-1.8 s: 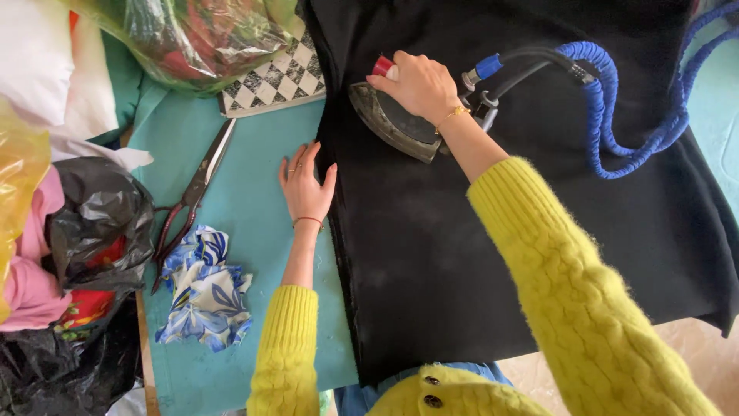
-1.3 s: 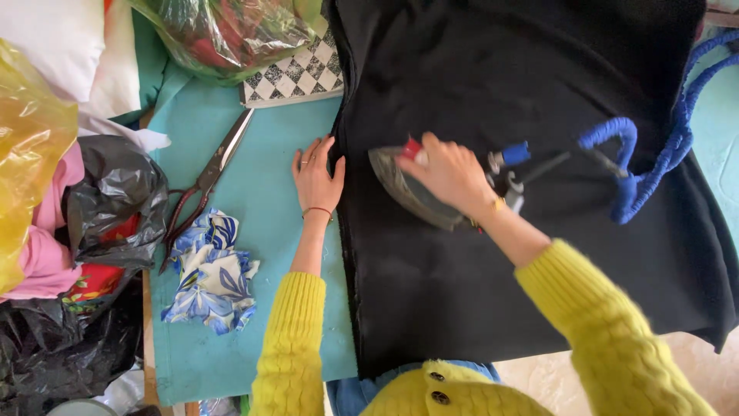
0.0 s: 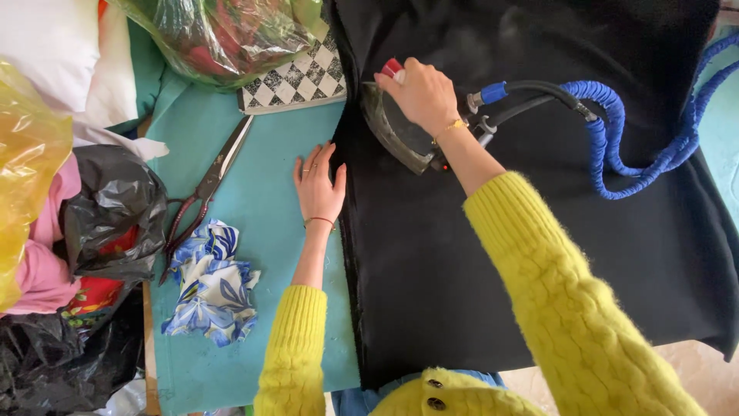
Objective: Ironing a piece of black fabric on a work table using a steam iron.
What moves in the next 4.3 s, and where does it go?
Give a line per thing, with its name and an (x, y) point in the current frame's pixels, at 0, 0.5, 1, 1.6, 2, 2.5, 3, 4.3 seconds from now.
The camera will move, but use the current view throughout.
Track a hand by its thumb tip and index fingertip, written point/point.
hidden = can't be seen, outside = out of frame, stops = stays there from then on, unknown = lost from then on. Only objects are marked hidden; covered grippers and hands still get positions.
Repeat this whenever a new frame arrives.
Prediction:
steam iron with red handle: (416, 125) (430, 185) (452, 266) (433, 181) (479, 287) (476, 256) (453, 177) (586, 225)
left hand: (341, 164)/(334, 147) (338, 163)/(336, 146) (340, 163)/(336, 146) (343, 160)/(340, 144) (345, 164)/(338, 147) (438, 308)/(411, 270) (445, 325)/(419, 289) (556, 348)/(556, 307)
right hand: (377, 77)/(409, 87) (391, 162)/(419, 153) (417, 262)/(440, 246) (398, 164)/(421, 148) (443, 297)/(458, 259) (439, 255)/(462, 231) (411, 154)/(441, 142) (543, 227)/(572, 208)

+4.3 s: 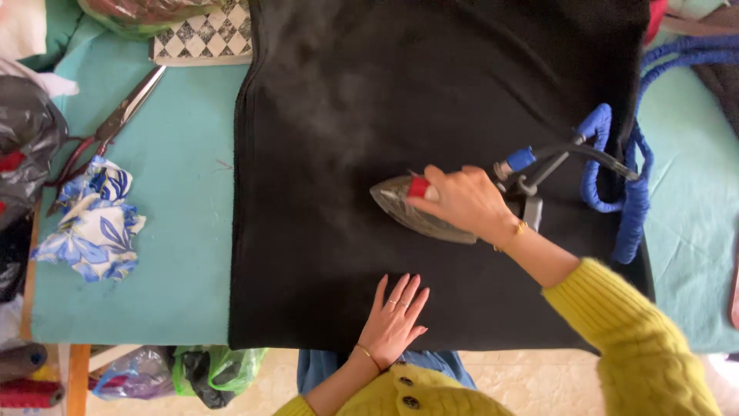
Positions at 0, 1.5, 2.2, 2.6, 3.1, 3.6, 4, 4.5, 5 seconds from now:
steam iron with red handle: (448, 205) (490, 268) (513, 188) (518, 189) (514, 188) (536, 231) (586, 262) stops
blue steam hose: (635, 156) (635, 156) (635, 156) (635, 156) (635, 156) (635, 156) (635, 156) (635, 156) (652, 112)
left hand: (425, 330)/(428, 289) (435, 356)/(449, 328) (431, 366)/(441, 340) (488, 343)/(497, 311) (538, 313)/(537, 273) (541, 329)/(543, 317) (511, 298)/(512, 287) (444, 236)/(427, 205) (438, 235)/(420, 205)
right hand: (408, 202)/(438, 186) (458, 270)/(493, 259) (482, 175)/(524, 165) (490, 178)/(527, 161) (487, 182)/(519, 163) (516, 233)/(537, 211) (589, 259)/(605, 249) (698, 128)/(702, 114) (676, 126)/(661, 99)

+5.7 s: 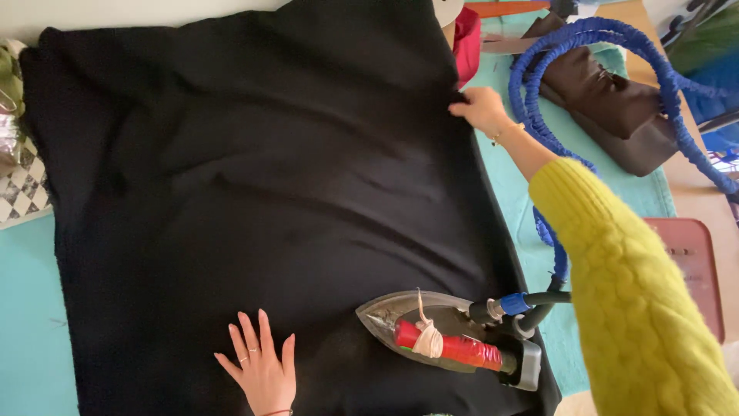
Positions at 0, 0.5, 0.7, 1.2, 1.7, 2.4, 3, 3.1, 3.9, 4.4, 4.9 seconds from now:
steam iron with red handle: (442, 337) (442, 337) (442, 337) (442, 337) (442, 337) (438, 318) (442, 246) (449, 271) (452, 297) (430, 181) (431, 202)
left hand: (292, 338)/(260, 314) (290, 336)/(258, 311) (290, 337)/(258, 312) (280, 285)/(258, 264) (302, 341)/(268, 318) outside/(398, 395) outside/(393, 405) outside/(391, 409) (439, 400)/(442, 382) (453, 393)/(459, 348) (445, 382)/(440, 370)
right hand: (451, 108)/(467, 112) (461, 83)/(475, 91) (460, 87)/(468, 88) (417, 126)/(410, 105) (459, 289)/(436, 256) (394, 320)/(427, 312) (401, 240)/(436, 226) (410, 277)/(440, 255) (407, 304)/(437, 287) (380, 155)/(421, 152) (386, 183)/(421, 177)

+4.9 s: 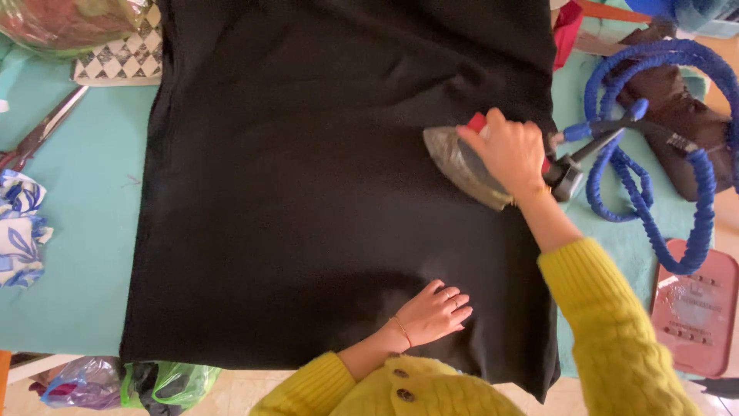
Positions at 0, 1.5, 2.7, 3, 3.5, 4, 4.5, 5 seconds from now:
steam iron with red handle: (494, 162) (435, 166) (373, 160) (388, 191) (439, 277) (443, 231) (458, 319) (452, 264)
left hand: (461, 325)/(461, 311) (435, 302)/(431, 308) (293, 196)/(271, 169) stops
right hand: (462, 131)/(496, 133) (399, 148)/(432, 138) (334, 139)/(366, 129) (350, 185)/(375, 166) (403, 293)/(426, 267) (396, 220)/(430, 206) (414, 322)/(446, 305) (410, 244)/(442, 232)

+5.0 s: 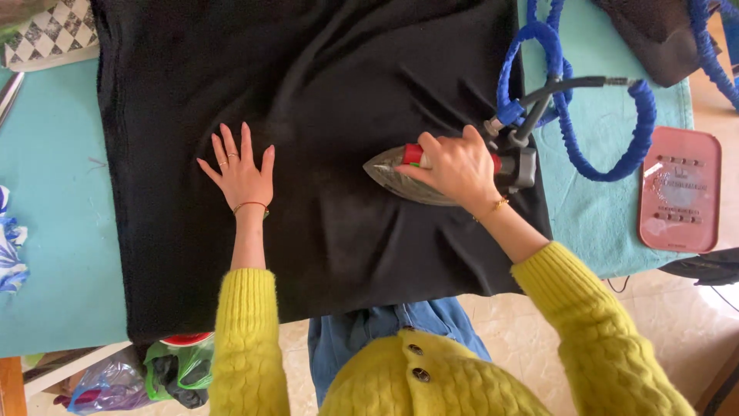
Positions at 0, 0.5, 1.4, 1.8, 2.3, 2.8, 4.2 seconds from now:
steam iron with red handle: (442, 170) (450, 211) (542, 233) (677, 210) (675, 199) (671, 204) (671, 204)
large black fabric: (312, 116) (312, 116) (312, 116) (312, 116) (322, 127) (332, 142) (318, 145)
left hand: (271, 147)/(245, 124) (273, 146)/(246, 123) (275, 147)/(250, 122) (230, 144)/(202, 129) (158, 274)/(124, 279) (150, 276)/(142, 303) (139, 336)/(123, 333)
right hand: (398, 168)/(428, 149) (403, 230)/(429, 196) (553, 225)/(558, 222) (726, 200)/(733, 201) (625, 202)/(665, 192) (537, 230)/(548, 245) (564, 283)/(576, 277)

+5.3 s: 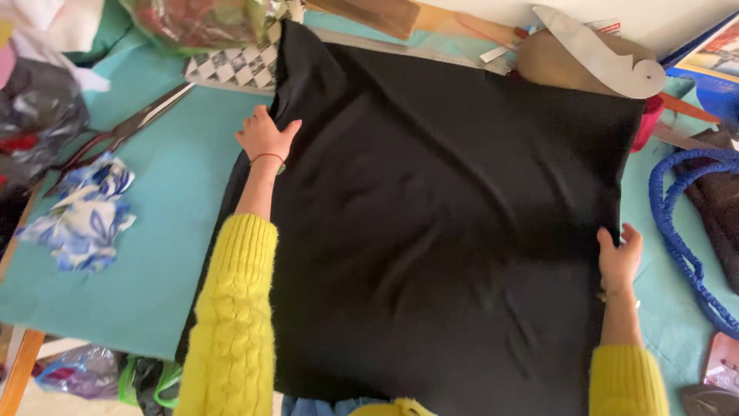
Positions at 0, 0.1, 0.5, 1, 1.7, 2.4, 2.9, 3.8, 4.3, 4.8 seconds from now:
steam iron with red handle: (710, 402) (710, 402) (710, 402) (710, 402) (710, 402) (710, 402) (710, 402) outside (563, 368) (537, 349)
large black fabric: (427, 231) (429, 225) (441, 227) (441, 225) (440, 217) (412, 214) stops
left hand: (298, 121)/(266, 113) (304, 110)/(274, 112) (306, 83)/(286, 92) (316, 50)/(284, 65) (279, 34)/(276, 40) (296, 263)/(279, 232) (234, 311)/(212, 284) outside/(509, 404) outside outside
right hand: (602, 230)/(625, 225) (607, 205)/(627, 201) (618, 140)/(622, 138) (631, 121)/(638, 126) (656, 110)/(660, 100) (539, 295)/(552, 273) (597, 383)/(617, 366) outside (598, 384)/(605, 375) (530, 346)/(573, 363)

